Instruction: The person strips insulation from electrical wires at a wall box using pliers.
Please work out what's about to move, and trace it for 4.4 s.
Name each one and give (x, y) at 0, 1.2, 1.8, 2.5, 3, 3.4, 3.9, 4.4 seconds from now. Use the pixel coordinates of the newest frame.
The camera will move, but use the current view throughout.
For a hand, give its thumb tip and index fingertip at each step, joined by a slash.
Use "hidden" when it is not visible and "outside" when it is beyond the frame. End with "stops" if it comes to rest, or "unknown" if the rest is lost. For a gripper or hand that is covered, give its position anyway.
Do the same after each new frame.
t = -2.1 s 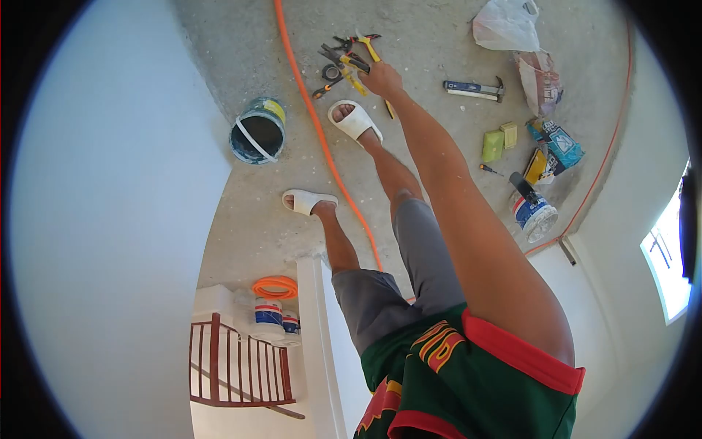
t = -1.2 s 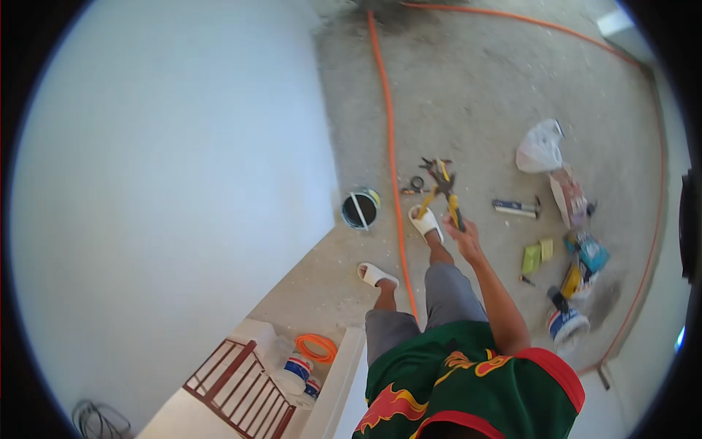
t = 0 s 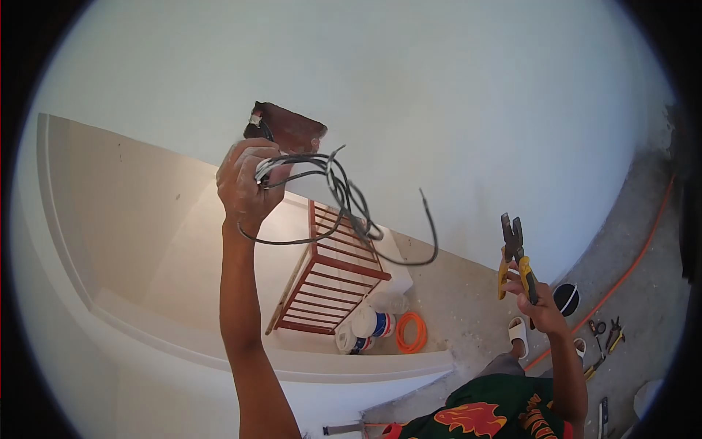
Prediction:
large yellow and black pliers: (517, 261) (309, 140) (321, 139) (342, 140) (541, 269) (590, 292) (311, 155) (293, 139)
bundle of black electrical wires: (338, 198) (186, 236) (195, 248) (200, 227) (374, 156) (374, 157) (378, 170) (372, 188)
left hand: (288, 153)/(269, 162) (155, 174)/(193, 181) (158, 182)/(197, 185) (168, 166)/(205, 175) (310, 136)/(304, 133) (322, 150)/(310, 136) (356, 165)/(316, 146) (352, 168)/(319, 144)
right hand: (517, 297)/(507, 285) (347, 191)/(353, 177) (363, 188)/(371, 175) (364, 169)/(388, 173) (545, 308)/(546, 290) (579, 339)/(592, 307) (359, 202)/(341, 165) (331, 172)/(330, 151)

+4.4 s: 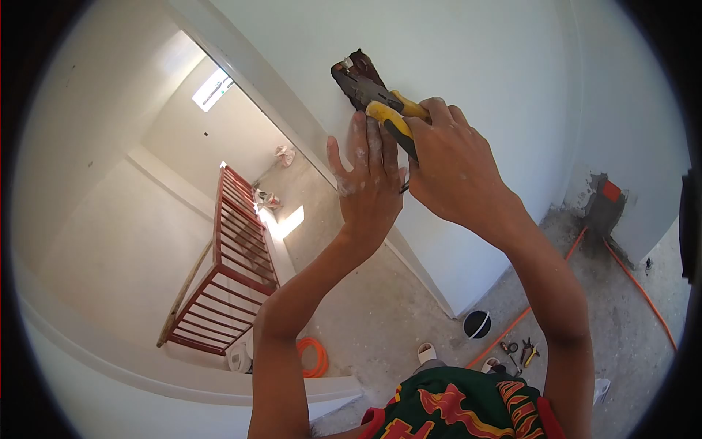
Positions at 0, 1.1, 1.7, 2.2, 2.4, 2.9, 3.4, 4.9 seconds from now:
large yellow and black pliers: (386, 108) (388, 110) (521, 204) (462, 124) (413, 119) (397, 113) (395, 113) (406, 108)
bundle of black electrical wires: (405, 187) (428, 198) (444, 150) (450, 166) hidden hidden hidden (439, 192)
left hand: (401, 162)/(383, 126) (404, 101)/(380, 118) (384, 98)/(368, 81) (431, 136)/(425, 108) (439, 138)/(420, 113) (428, 141)/(418, 117) (431, 130)/(421, 106) (441, 144)/(428, 116)
right hand: (419, 155)/(422, 136) (400, 161)/(426, 172) (530, 244)/(535, 247) (507, 175)/(503, 159) (455, 166)/(456, 155) (434, 157)/(431, 137) (435, 166)/(436, 155) (446, 158)/(455, 157)

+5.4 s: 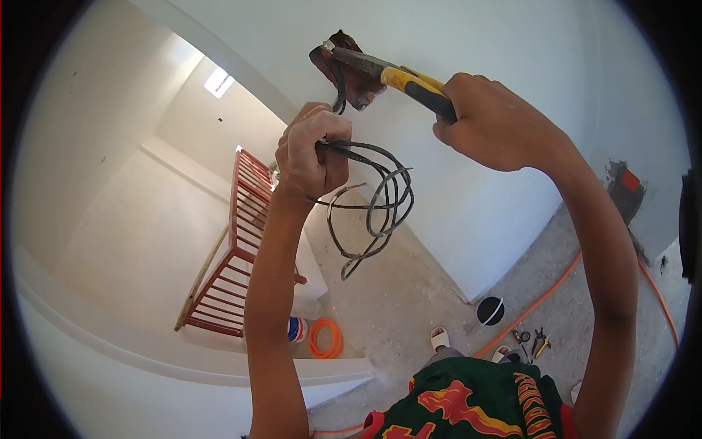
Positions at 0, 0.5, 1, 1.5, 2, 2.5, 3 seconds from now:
large yellow and black pliers: (398, 79) (414, 65) (406, 67) (429, 83) (394, 77) (395, 76) (402, 74)
bundle of black electrical wires: (371, 187) (260, 159) (399, 163) (431, 123) (417, 129) (415, 122) (423, 137)
left hand: (336, 129)/(342, 120) (300, 72)/(300, 78) (353, 103)/(345, 113) (361, 106)/(355, 97) (366, 120)/(354, 99) (362, 116)/(358, 96) (348, 116)/(357, 103)
right hand: (465, 126)/(467, 128) (474, 114)/(479, 107) (459, 107)/(461, 112) (479, 118)/(473, 108) (454, 111)/(454, 110) (439, 111)/(459, 110) (465, 116)/(473, 116)

